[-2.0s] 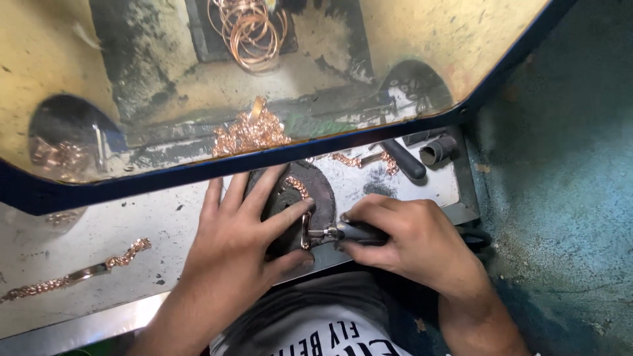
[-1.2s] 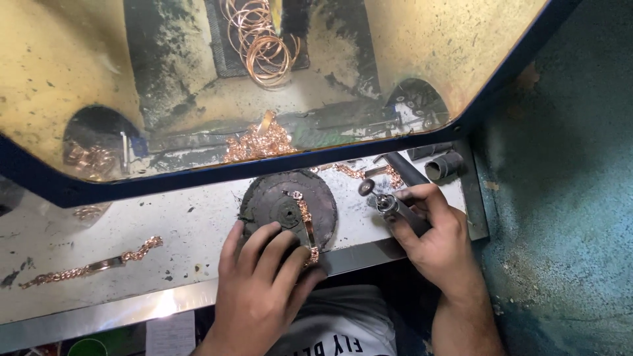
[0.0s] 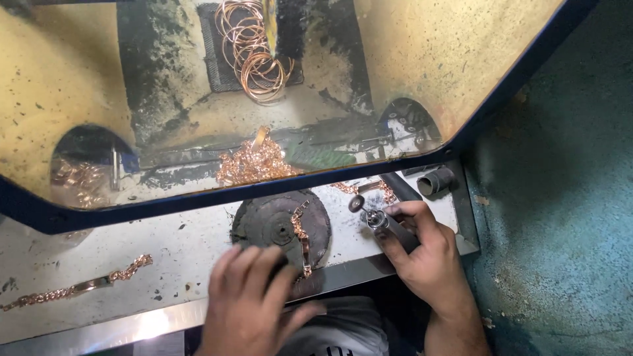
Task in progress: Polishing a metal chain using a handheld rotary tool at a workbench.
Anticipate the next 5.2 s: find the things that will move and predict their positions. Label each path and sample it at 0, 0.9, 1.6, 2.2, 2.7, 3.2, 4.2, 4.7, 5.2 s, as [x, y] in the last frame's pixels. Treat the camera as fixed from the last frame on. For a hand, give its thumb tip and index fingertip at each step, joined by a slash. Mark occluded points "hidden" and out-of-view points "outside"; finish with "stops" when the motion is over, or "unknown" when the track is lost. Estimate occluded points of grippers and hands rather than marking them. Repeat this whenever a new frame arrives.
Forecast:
copper chain bracelet with nameplate: [306, 256] [209, 276] [100, 287] stops
left hand: [325, 313]/[290, 267] [189, 297]/[177, 285] outside outside outside outside outside outside outside

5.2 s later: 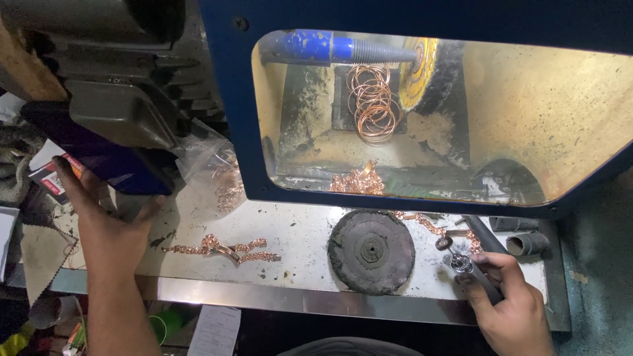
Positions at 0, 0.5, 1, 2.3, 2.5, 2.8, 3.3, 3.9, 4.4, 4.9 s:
left hand: [159, 200]/[53, 165] [146, 190]/[52, 160] [66, 170]/[15, 147] [58, 155]/[65, 130] [55, 157]/[64, 129] [55, 162]/[74, 123] [83, 171]/[66, 138] [97, 178]/[62, 141] [86, 179]/[41, 145] [124, 187]/[100, 141]

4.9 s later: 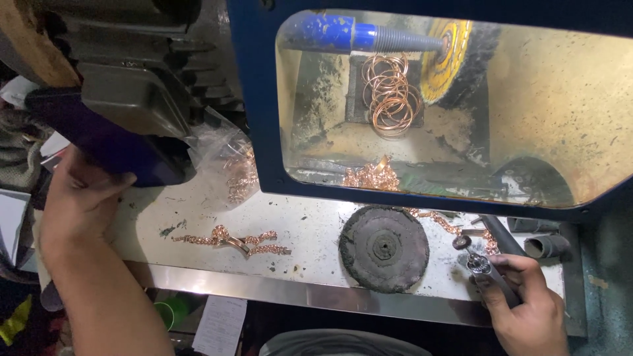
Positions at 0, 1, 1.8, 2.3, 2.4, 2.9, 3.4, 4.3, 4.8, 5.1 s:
left hand: [135, 174]/[112, 126] [20, 151]/[89, 115] [23, 148]/[98, 112] [124, 166]/[107, 132] [116, 161]/[105, 134] [107, 151]/[107, 122] [107, 155]/[101, 136] [122, 157]/[105, 129] [123, 162]/[101, 130] [81, 151]/[96, 124]

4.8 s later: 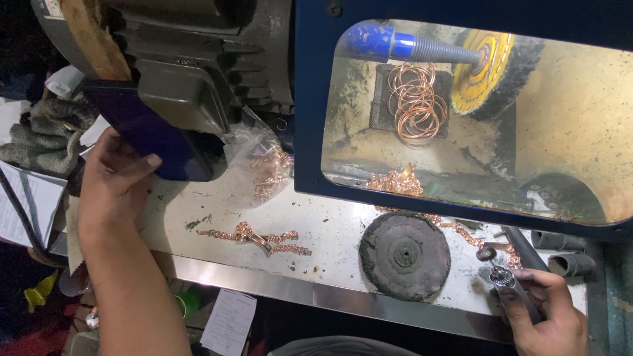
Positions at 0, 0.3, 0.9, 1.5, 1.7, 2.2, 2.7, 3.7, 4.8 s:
left hand: [156, 158]/[139, 127] [121, 146]/[135, 121] [72, 138]/[105, 118] [109, 137]/[93, 112] [117, 136]/[100, 112] [73, 141]/[100, 110] [80, 142]/[101, 111] [126, 132]/[129, 121] [106, 132]/[114, 113]

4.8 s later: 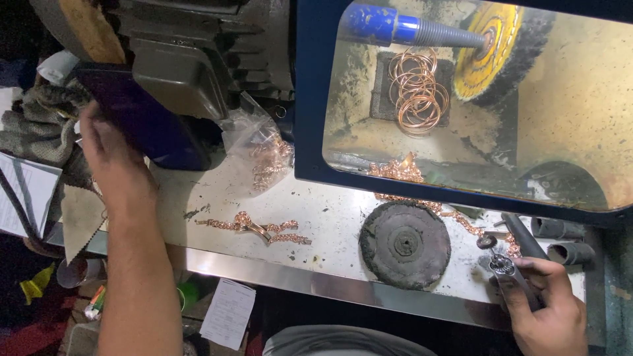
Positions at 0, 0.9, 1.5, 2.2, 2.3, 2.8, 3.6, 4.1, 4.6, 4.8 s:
left hand: [101, 119]/[109, 100] [194, 169]/[90, 123] [74, 116]/[60, 89] [144, 153]/[96, 94] [125, 141]/[89, 91] [125, 150]/[82, 92] [109, 127]/[92, 92] [49, 130]/[83, 106] [68, 134]/[101, 103] [81, 127]/[104, 102]

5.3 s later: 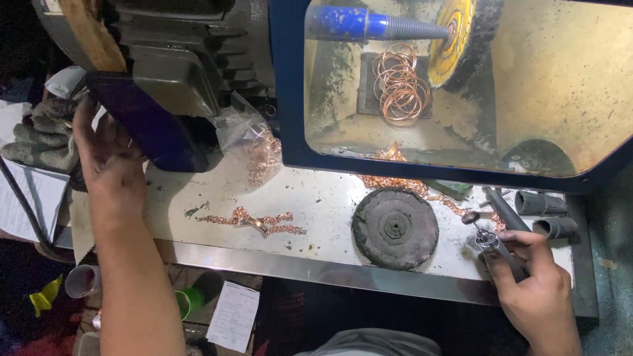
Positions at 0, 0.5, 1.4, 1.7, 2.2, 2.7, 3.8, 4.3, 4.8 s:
left hand: [134, 160]/[91, 103] [146, 152]/[105, 101] [156, 141]/[135, 113] [159, 144]/[134, 111] [156, 142]/[133, 110] [64, 140]/[46, 125] [218, 227]/[223, 226] [226, 226]/[230, 225] [242, 234]/[238, 226]

